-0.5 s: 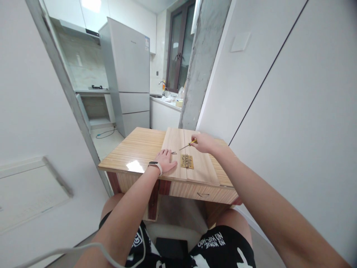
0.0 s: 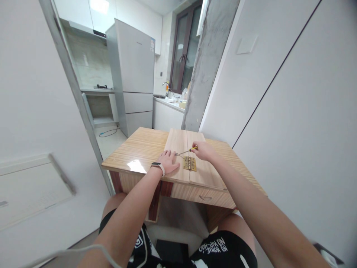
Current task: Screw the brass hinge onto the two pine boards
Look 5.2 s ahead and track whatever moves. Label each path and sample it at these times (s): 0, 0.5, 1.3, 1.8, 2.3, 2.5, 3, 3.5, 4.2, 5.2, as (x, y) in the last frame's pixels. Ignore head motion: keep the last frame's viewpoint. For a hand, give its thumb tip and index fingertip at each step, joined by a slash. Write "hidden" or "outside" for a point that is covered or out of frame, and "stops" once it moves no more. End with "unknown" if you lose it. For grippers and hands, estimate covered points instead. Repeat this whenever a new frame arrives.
yellow and black screwdriver: (190, 150) (190, 150) (207, 159) (209, 163) (209, 164) (209, 164) (209, 164) (210, 163) (201, 152) (193, 147)
small metal screw: hidden hidden hidden (184, 157) (190, 159) stops
left hand: (180, 164)/(176, 152) (179, 163)/(177, 152) (177, 157)/(180, 159) (182, 155)/(184, 158) (189, 159)/(191, 162) (189, 160)/(191, 163) (191, 162)/(192, 164) (189, 163)/(191, 161) stops
right hand: (192, 150)/(193, 149) (193, 151)/(194, 150) (210, 161)/(209, 162) (213, 166)/(212, 166) (213, 167)/(212, 167) (213, 167)/(212, 167) (212, 167)/(212, 168) (213, 164)/(213, 163) (202, 149)/(204, 149) (191, 140)/(194, 141)

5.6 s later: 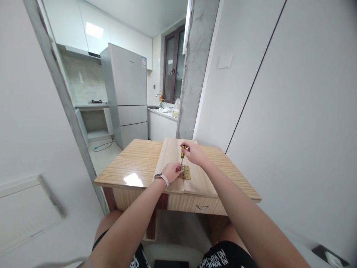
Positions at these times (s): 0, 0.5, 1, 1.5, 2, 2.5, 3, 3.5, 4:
left hand: (181, 172)/(182, 171) (182, 171)/(182, 171) (176, 175)/(174, 163) (177, 176)/(173, 165) stops

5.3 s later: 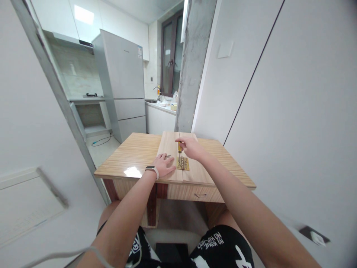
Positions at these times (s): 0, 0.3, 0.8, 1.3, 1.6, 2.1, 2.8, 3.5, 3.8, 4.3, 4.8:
right hand: (180, 144)/(175, 143) (177, 148)/(172, 145) (179, 145)/(178, 144) (182, 143)/(179, 141) (182, 143)/(180, 141) (179, 142)/(179, 142) (180, 142)/(181, 142) (183, 143)/(179, 141) (179, 143)/(183, 146) (181, 143)/(177, 141) (176, 143)/(181, 145)

